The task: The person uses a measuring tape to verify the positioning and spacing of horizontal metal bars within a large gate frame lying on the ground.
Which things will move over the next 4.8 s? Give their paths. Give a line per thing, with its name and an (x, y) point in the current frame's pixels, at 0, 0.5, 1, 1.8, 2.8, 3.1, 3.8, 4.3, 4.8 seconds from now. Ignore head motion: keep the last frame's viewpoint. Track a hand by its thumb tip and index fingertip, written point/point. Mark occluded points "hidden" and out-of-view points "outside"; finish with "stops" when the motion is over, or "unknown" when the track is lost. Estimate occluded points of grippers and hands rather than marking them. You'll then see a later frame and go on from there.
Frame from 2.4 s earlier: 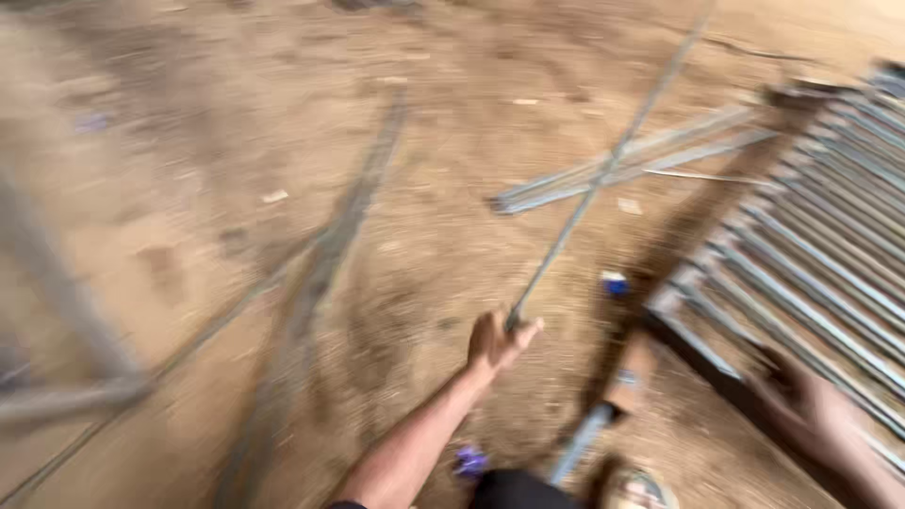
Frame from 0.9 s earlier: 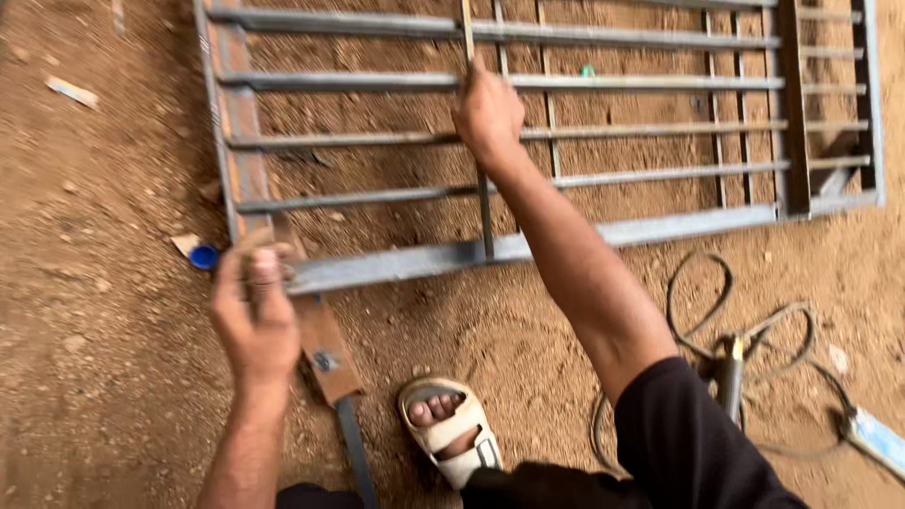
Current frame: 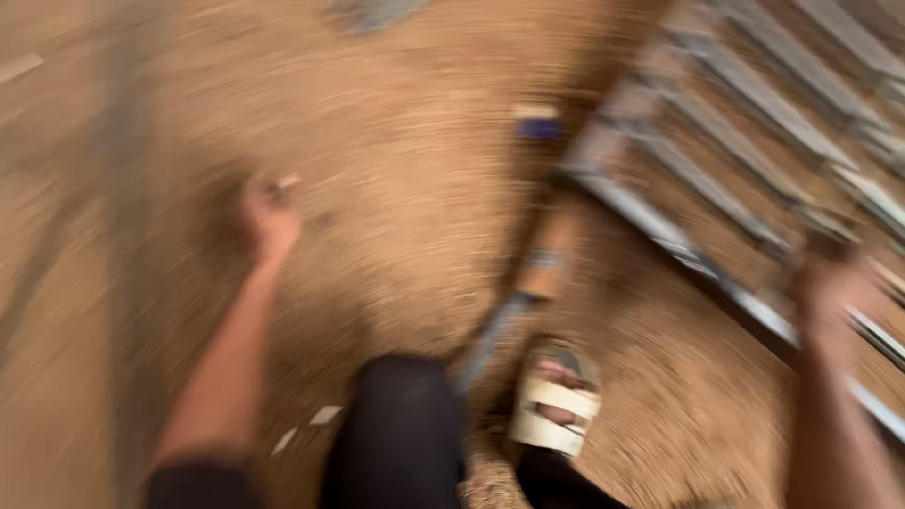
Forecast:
thin square metal rod: hidden (230, 137) (202, 71) outside outside outside outside outside outside
thin square metal rod: (23, 230) (23, 230) hidden hidden hidden hidden hidden hidden (279, 131)
left hand: (287, 185)/(263, 171) (249, 238)/(208, 238) (210, 231)/(200, 265) outside (705, 197)/(703, 166) (656, 179)/(653, 153) (591, 171)/(598, 152) (321, 154)/(316, 137) (279, 251)/(260, 244)
right hand: (777, 242)/(812, 264) (840, 227)/(870, 236) (755, 252)/(802, 228) (780, 347)/(742, 343) (826, 318)/(790, 328) (814, 305)/(793, 309) (791, 300)/(792, 328) (829, 302)/(831, 322) (769, 288)/(774, 308)

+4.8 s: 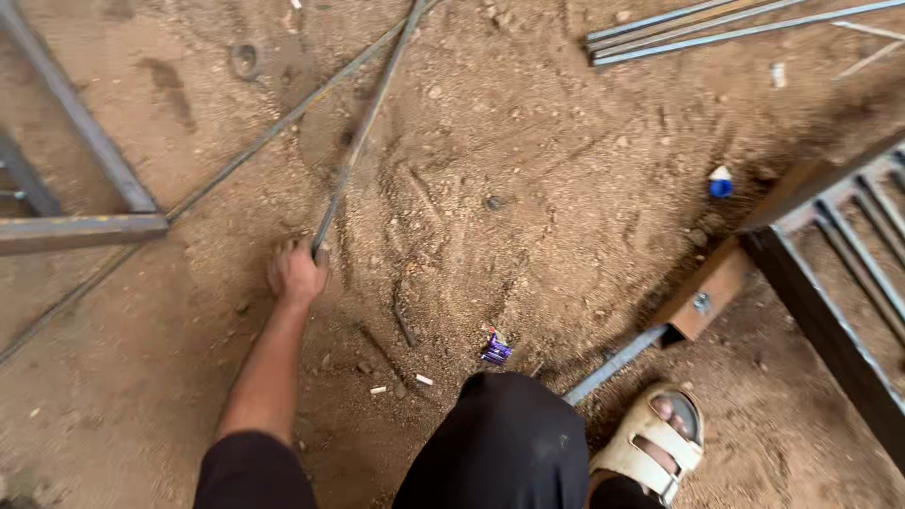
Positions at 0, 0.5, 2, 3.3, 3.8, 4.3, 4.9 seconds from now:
thin square metal rod: (361, 134) (359, 71) outside hidden hidden hidden outside
left hand: (322, 251)/(302, 243) (330, 196)/(323, 230) (580, 231)/(586, 184) (219, 260)/(178, 247) (181, 232)/(128, 217) (194, 235)/(134, 223) (258, 312)/(213, 286)
right hand: (783, 315)/(786, 333) (828, 258)/(828, 265) outside/(886, 430) (749, 267)/(771, 267) unknown

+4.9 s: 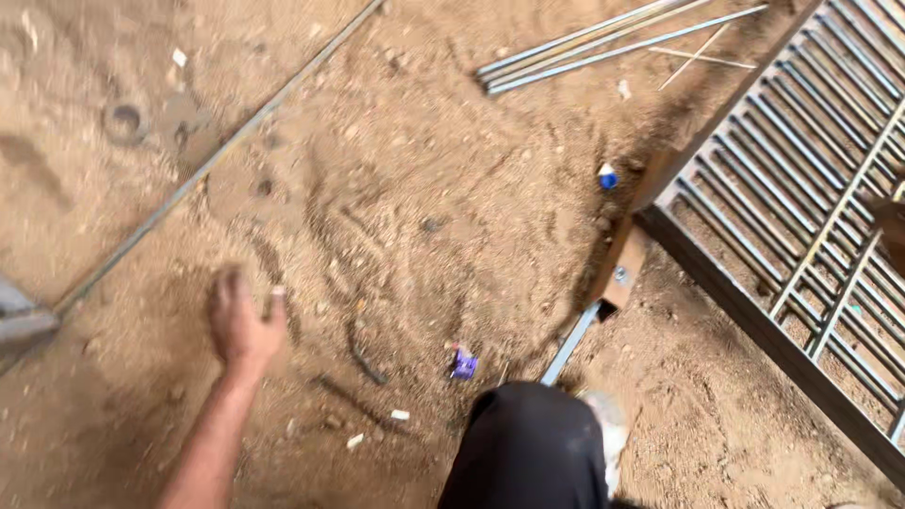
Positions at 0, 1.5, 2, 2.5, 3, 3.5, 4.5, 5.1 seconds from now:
thin square metal rod: (205, 167) (205, 167) (205, 167) (282, 211) (655, 195) outside outside outside
paint-spotted steel tube frame: (21, 325) (21, 325) (70, 433) (110, 440) outside outside hidden hidden
left hand: (279, 295)/(241, 264) (223, 426)/(173, 405) (223, 413)/(211, 413) (243, 416)/(234, 418) (265, 473)/(258, 473) outside/(545, 476) (641, 315)/(616, 258) (862, 442)/(849, 435)
right hand: (811, 254)/(828, 259) (597, 173)/(597, 150) (282, 208)/(263, 183) (350, 194)/(357, 184) (732, 162)/(759, 152) outside outside outside/(869, 432)

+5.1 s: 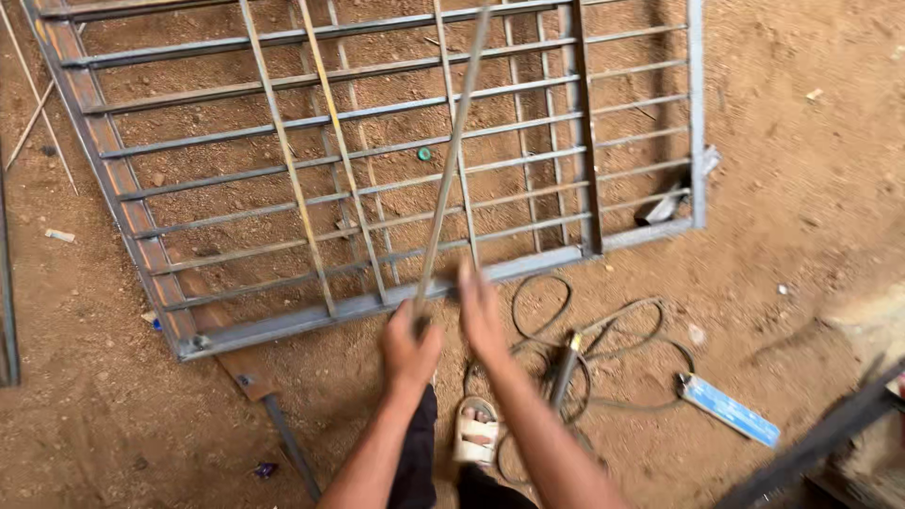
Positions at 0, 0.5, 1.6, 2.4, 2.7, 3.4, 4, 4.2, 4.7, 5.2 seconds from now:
thin square metal rod: (451, 106) (451, 106) (451, 106) (459, 242) (459, 239) (460, 213) (461, 183) (462, 172) (465, 154) (471, 145)
thin square metal rod: (452, 158) (418, 176) (444, 219) (445, 222) (446, 223) (449, 196) (445, 158) (445, 151) (442, 141) (446, 134)
left hand: (434, 324)/(431, 317) (442, 240)/(441, 240) (430, 274)/(425, 264) (453, 290)/(451, 283) (455, 291)/(451, 283) (455, 290)/(453, 285) (456, 266)/(453, 266) (453, 268)/(449, 266) stops
right hand: (468, 272)/(464, 259) (454, 266)/(436, 267) (446, 246)/(449, 234) (453, 252)/(459, 249) (460, 259)/(471, 251) (468, 259)/(471, 251) (467, 253)/(473, 247) (470, 253)/(475, 246) stops

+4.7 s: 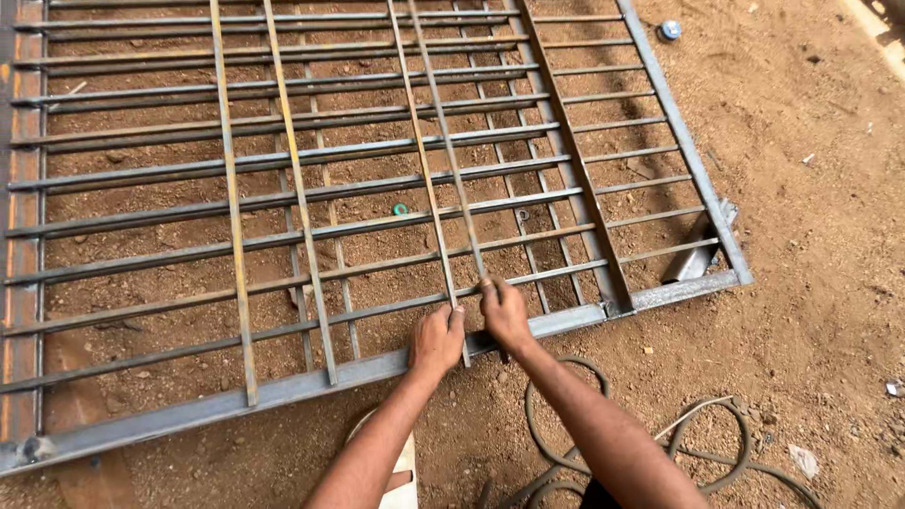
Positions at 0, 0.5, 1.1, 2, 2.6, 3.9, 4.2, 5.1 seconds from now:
thin square metal rod: (452, 163) (458, 157) (462, 157) (471, 192) (480, 253) (528, 207) stops
thin square metal rod: (426, 167) (430, 163) (422, 160) (429, 198) (432, 251) (494, 216) stops
blue tape measure: (670, 30) (670, 30) (670, 30) hidden hidden hidden hidden (738, 6)
left hand: (460, 309)/(457, 318) (466, 307)/(453, 317) (456, 302)/(454, 316) (462, 313)/(461, 329) (472, 327)/(451, 324) (818, 212)/(738, 169) (805, 182)/(739, 149) (794, 158)/(720, 157)
right hand: (485, 279)/(478, 287) (479, 280)/(483, 284) (489, 277)/(484, 290) (501, 286)/(490, 301) (523, 310)/(524, 316) (814, 126)/(789, 138) (781, 82)/(769, 88) (720, 40)/(729, 6)

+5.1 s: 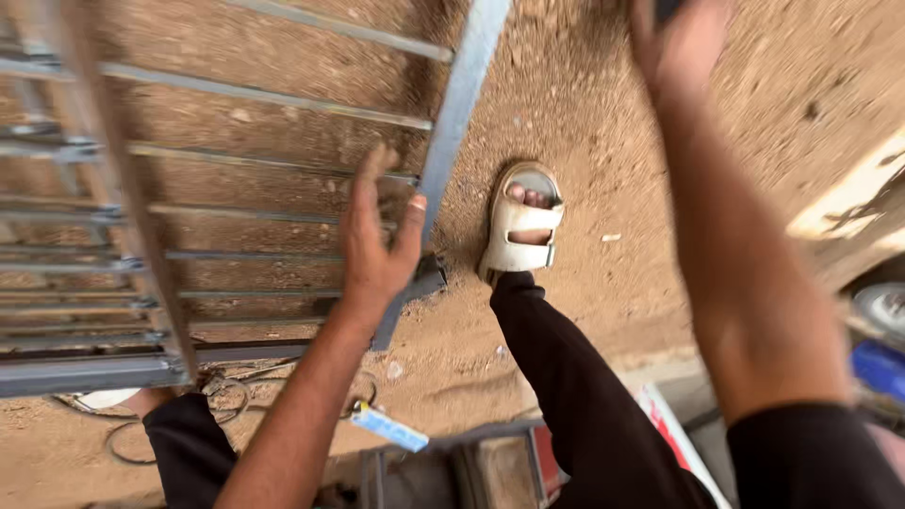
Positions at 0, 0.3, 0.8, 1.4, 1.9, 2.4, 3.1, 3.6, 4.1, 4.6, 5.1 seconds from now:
blue tape measure: (667, 11) (415, 304) (311, 453) outside outside (246, 258) (242, 63) (225, 24) (228, 16) (264, 31) (291, 57)
left hand: (419, 204)/(381, 155) (381, 302)/(383, 272) (305, 384)/(323, 372) (212, 422)/(206, 387) outside (80, 140)/(75, 121) (154, 9)/outside outside (182, 2)/outside outside (212, 20)/(205, 15)
right hand: (632, 33)/(681, 1) (445, 285)/(434, 260) (318, 462)/(317, 401) (371, 476)/(378, 445) (340, 480)/(359, 474) (300, 234)/(302, 239) (217, 43)/(255, 55) (194, 36)/(213, 50) (188, 35)/(219, 43) (218, 38)/(250, 47) (247, 55)/(278, 54)

